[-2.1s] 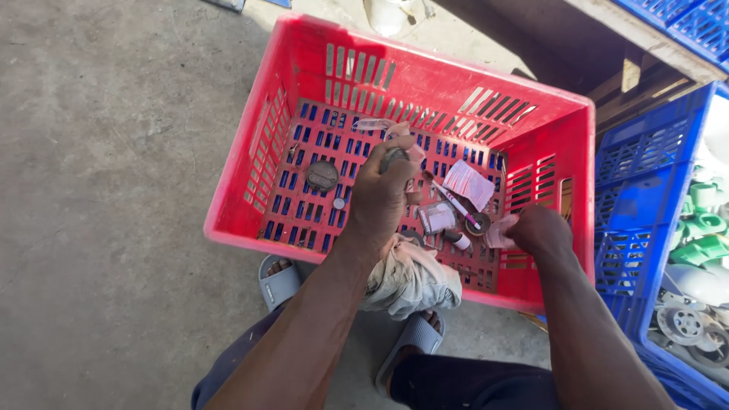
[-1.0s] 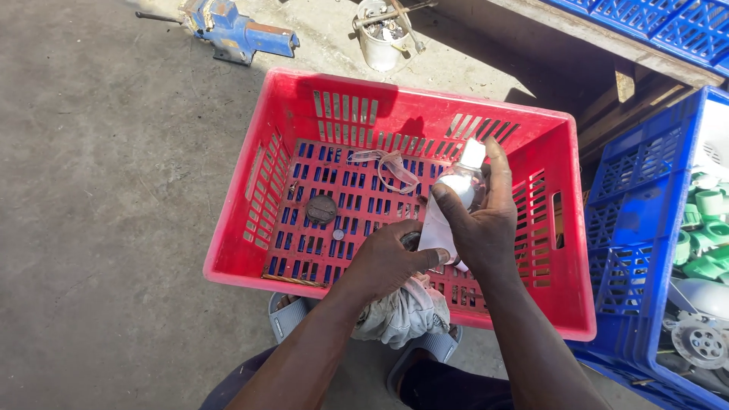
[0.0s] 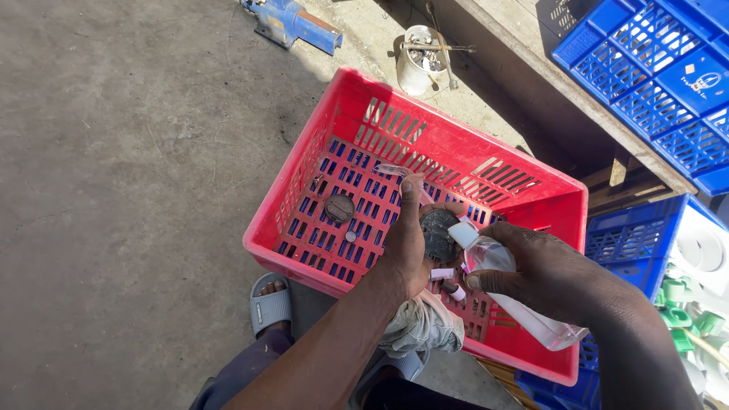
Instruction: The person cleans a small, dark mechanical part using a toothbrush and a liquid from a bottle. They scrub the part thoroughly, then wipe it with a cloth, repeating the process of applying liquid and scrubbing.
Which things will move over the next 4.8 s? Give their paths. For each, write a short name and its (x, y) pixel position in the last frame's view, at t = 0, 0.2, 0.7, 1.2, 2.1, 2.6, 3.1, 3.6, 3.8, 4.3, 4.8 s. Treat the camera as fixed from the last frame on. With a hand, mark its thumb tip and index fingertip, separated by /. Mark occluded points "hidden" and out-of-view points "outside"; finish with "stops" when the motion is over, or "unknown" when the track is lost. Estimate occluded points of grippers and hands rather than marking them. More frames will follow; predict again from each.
dark round mechanical part: (440, 235) (441, 237) (443, 241) (429, 234) (413, 229) (407, 222) (404, 229) (409, 236) (405, 228) (390, 215) (400, 217)
clear plastic bottle with white cap: (518, 290) (521, 288) (533, 289) (523, 259) (515, 264) stops
white and pink toothbrush: (466, 266) (466, 266) (466, 266) (466, 266) (454, 247) (473, 218) (443, 237) (463, 246) (477, 244) (447, 247) (415, 240)
left hand: (401, 184)/(424, 173) (399, 182)/(464, 215) (407, 183)/(468, 219) (392, 181)/(450, 206) (379, 177)/(435, 200) (372, 174)/(427, 193) (368, 179)/(424, 199) (374, 181)/(433, 206) (370, 183)/(426, 201) (356, 187)/(395, 182) (355, 180)/(413, 183)
right hand: (472, 283)/(474, 248) (469, 275)/(475, 238) (483, 276)/(485, 232) (512, 255)/(537, 249) (453, 255)/(455, 254) (464, 235)/(460, 234) (434, 245)/(439, 262) (448, 256)/(454, 270) (457, 250)/(461, 267) (427, 256)/(442, 281) (405, 251)/(402, 272)

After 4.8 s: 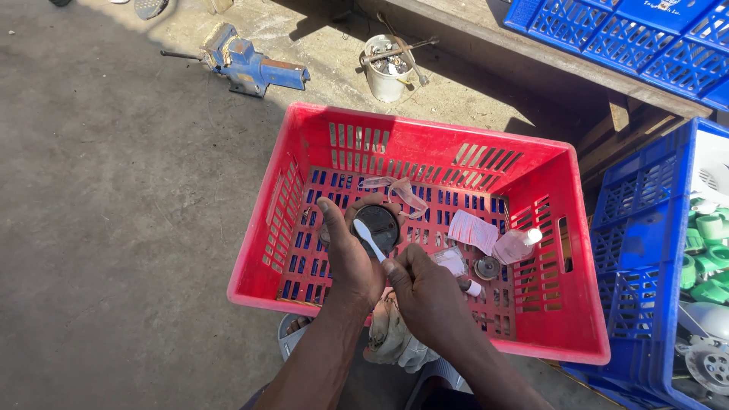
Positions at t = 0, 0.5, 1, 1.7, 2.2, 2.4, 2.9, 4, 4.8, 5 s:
dark round mechanical part: (376, 230) (367, 222) (375, 225) (359, 226) (388, 242) (377, 241) (380, 243) (359, 230) (375, 229) (366, 228)
white and pink toothbrush: (378, 253) (400, 252) (393, 247) (383, 240) (418, 234) (403, 247) (404, 256) (412, 242) (415, 242) (391, 251)
left hand: (319, 207)/(382, 194) (304, 198)/(373, 186) (316, 209)/(377, 192) (308, 205)/(362, 193) (334, 208)/(404, 209) (323, 205)/(390, 207) (325, 210)/(392, 209) (304, 203)/(364, 193) (361, 202)/(376, 207) (320, 197)/(368, 193)
right hand: (389, 262)/(394, 283) (422, 251)/(422, 260) (401, 252)/(401, 261) (398, 243)/(396, 259) (427, 236)/(429, 250) (407, 249)/(412, 263) (409, 260)/(419, 271) (416, 248)/(425, 268) (424, 238)/(424, 265) (398, 249)/(402, 270)

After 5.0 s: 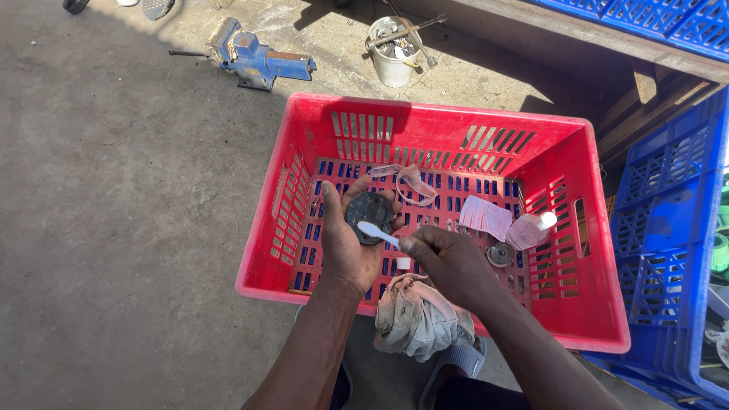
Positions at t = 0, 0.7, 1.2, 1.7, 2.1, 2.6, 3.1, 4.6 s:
dark round mechanical part: (369, 218) (371, 227) (357, 216) (365, 223) (359, 224) (349, 217) (337, 213) (368, 234)
white and pink toothbrush: (393, 240) (382, 248) (384, 246) (390, 237) (385, 246) (370, 253) (369, 249) (416, 232)
left hand: (321, 188)/(371, 182) (318, 197)/(386, 189) (336, 194)/(364, 189) (340, 201)/(368, 194) (331, 196)/(367, 187) (319, 193)/(344, 188) (272, 196)/(339, 186) (321, 189)/(388, 198)
right hand: (404, 238)/(408, 259) (396, 251)/(404, 276) (392, 254)/(398, 280) (396, 247)/(390, 268) (395, 253)/(393, 275) (379, 264)/(386, 286) (380, 257)/(391, 281) (427, 222)/(426, 231)

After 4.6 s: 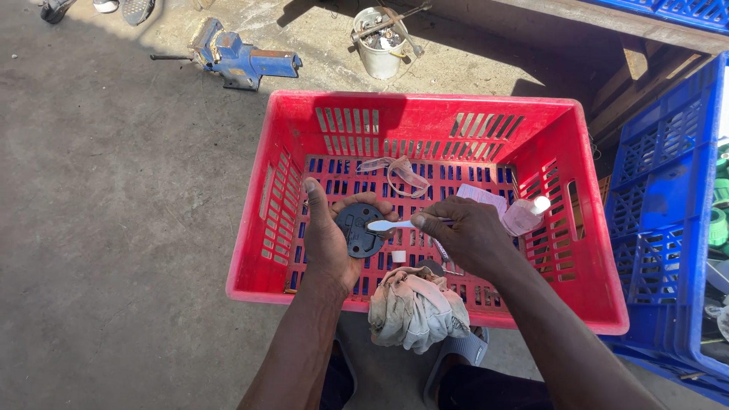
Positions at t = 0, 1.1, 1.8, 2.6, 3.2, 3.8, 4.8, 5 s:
dark round mechanical part: (359, 230) (347, 215) (367, 225) (335, 216) (343, 218) (344, 221) stops
white and pink toothbrush: (408, 224) (383, 239) (394, 219) (381, 242) (367, 233) (360, 243) (343, 249) (346, 246)
left hand: (307, 186)/(377, 191) (272, 196)/(350, 170) (291, 197)/(378, 179) (269, 200)/(339, 169) (301, 199)/(348, 174) (312, 193)/(347, 181) (293, 187)/(346, 179) (303, 189)/(350, 184)
right hand: (417, 214)/(418, 223) (394, 237)/(411, 252) (404, 214)/(416, 231) (393, 249)/(398, 263) (382, 241)/(372, 261) (373, 250)/(359, 269) (359, 251)/(366, 275) (362, 245)/(368, 267)

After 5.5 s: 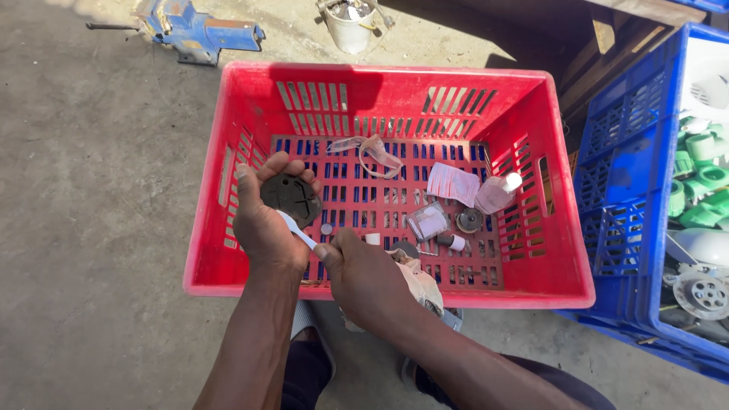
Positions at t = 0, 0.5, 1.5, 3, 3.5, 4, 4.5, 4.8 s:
dark round mechanical part: (290, 202) (309, 208) (309, 207) (299, 200) (307, 202) (328, 191) (349, 198) (320, 196)
white and pink toothbrush: (306, 239) (329, 214) (329, 214) (337, 216) (348, 211) (358, 202) (382, 191) (343, 225)
left hand: (237, 172)/(285, 157) (269, 167)/(309, 164) (257, 164)/(309, 163) (216, 180)/(299, 154) (281, 169)/(309, 153) (306, 167)/(311, 175) (327, 173)/(351, 165) (272, 163)/(324, 155)
right hand: (326, 240)/(334, 264) (345, 214)/(350, 238) (337, 220)/(352, 237) (353, 217)/(362, 243) (357, 215)/(376, 236) (373, 201)/(378, 231) (398, 182)/(406, 206) (360, 224)/(365, 247)

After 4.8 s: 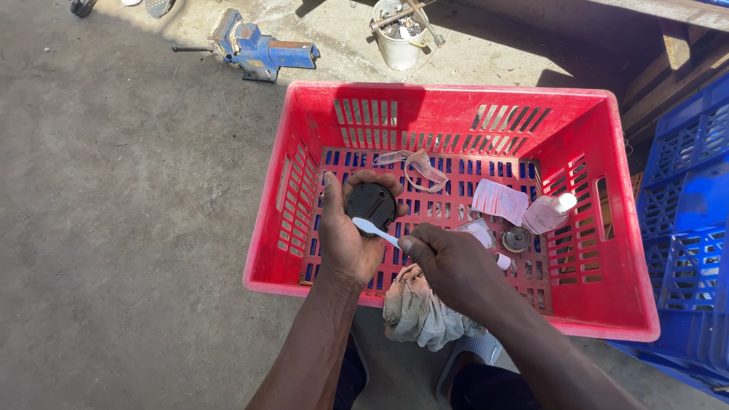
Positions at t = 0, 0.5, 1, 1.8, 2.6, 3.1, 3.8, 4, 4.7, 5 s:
dark round mechanical part: (370, 208) (352, 208) (372, 214) (375, 219) (353, 210) (372, 223) (366, 221) (365, 218) (370, 222) (349, 211)
white and pink toothbrush: (390, 238) (395, 236) (400, 234) (404, 236) (378, 236) (397, 214) (405, 222) (400, 221) (390, 228) (397, 234)
left hand: (328, 175)/(376, 170) (284, 189)/(345, 182) (309, 189)/(376, 186) (323, 178)/(386, 193) (319, 182)/(353, 179) (339, 188)/(382, 186) (323, 190)/(373, 185) (325, 194)/(368, 181) (319, 187)/(384, 182) (290, 188)/(352, 174)
right hand: (406, 238)/(410, 260) (409, 236)/(413, 252) (413, 225)/(416, 237) (412, 226)/(421, 225) (389, 234)/(397, 256) (410, 214)/(422, 241) (414, 221)/(433, 253) (409, 221)/(426, 255) (402, 224)/(410, 256) (409, 230)/(427, 261)

